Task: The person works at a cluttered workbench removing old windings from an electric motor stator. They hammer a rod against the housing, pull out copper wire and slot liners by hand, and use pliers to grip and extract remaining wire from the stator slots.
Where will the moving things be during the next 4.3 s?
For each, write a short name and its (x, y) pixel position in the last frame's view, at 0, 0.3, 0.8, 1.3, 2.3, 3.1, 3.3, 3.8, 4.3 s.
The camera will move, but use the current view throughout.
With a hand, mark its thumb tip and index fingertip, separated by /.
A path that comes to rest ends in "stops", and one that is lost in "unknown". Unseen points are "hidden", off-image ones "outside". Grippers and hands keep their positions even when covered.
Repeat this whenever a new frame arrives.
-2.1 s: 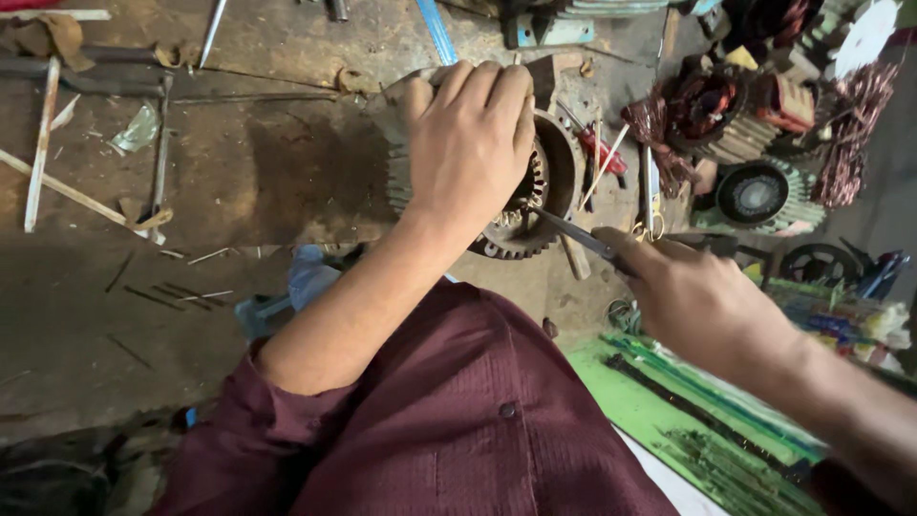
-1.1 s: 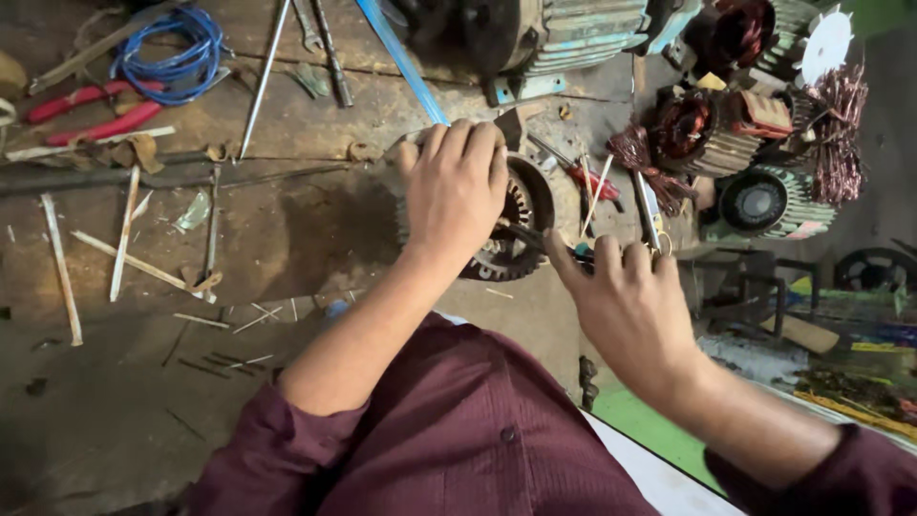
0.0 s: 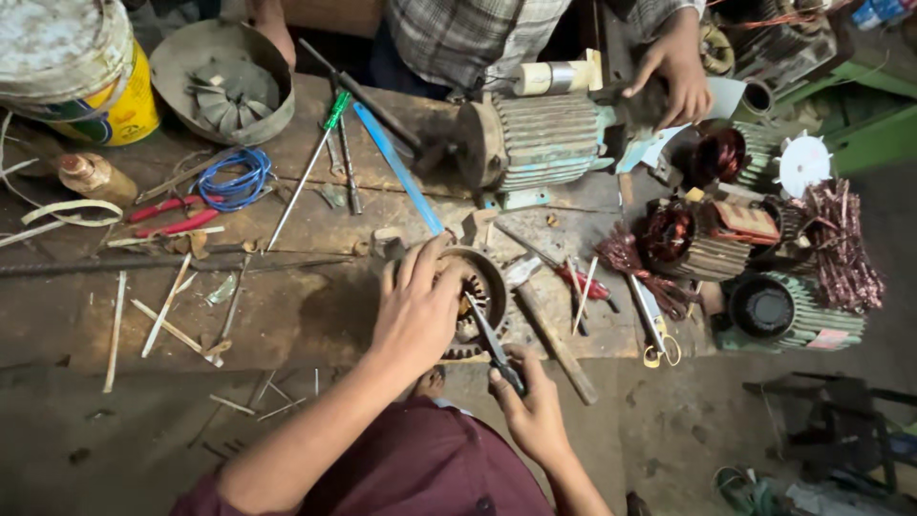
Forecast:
dark-handled long-nose pliers: (494, 345) (494, 334) (542, 340) (587, 371) (524, 321) (557, 342) (561, 347) (523, 327) (540, 336)
left hand: (457, 293)/(462, 271) (459, 305)/(458, 286) (445, 299)/(450, 292) (126, 381)/(74, 384) (465, 242)/(447, 231) stops
right hand: (494, 374)/(501, 356) (490, 356)/(490, 338) (554, 373)/(552, 344) (596, 398)/(591, 362) (600, 333)/(530, 296) (567, 365)/(566, 335) (563, 375)/(570, 352) (582, 353)/(544, 314) (546, 363)/(583, 391)

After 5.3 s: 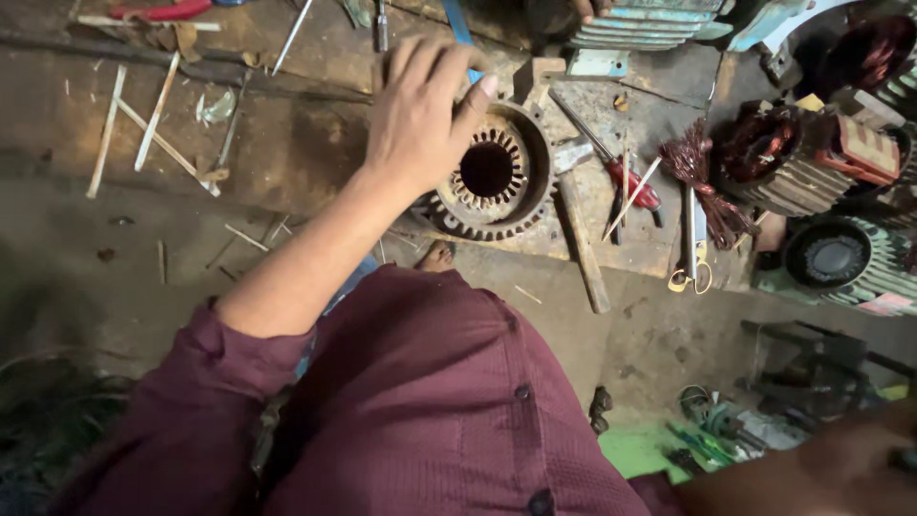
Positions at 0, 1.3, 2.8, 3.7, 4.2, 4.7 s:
dark-handled long-nose pliers: hidden (655, 277) (550, 238) (557, 248) (561, 253) (557, 207)
finned motor stator housing with open slots: (481, 165) (449, 158) (452, 189) stops
left hand: (492, 85)/(474, 59) (469, 252)/(441, 199) (462, 123)/(460, 76) (450, 126)/(455, 80) (452, 123)/(460, 89) (451, 121)/(456, 81)
right hand: outside (646, 300)/(635, 294) (579, 265)/(599, 267) (871, 373)/(805, 361) (576, 288)/(582, 247) (592, 221)/(592, 213)

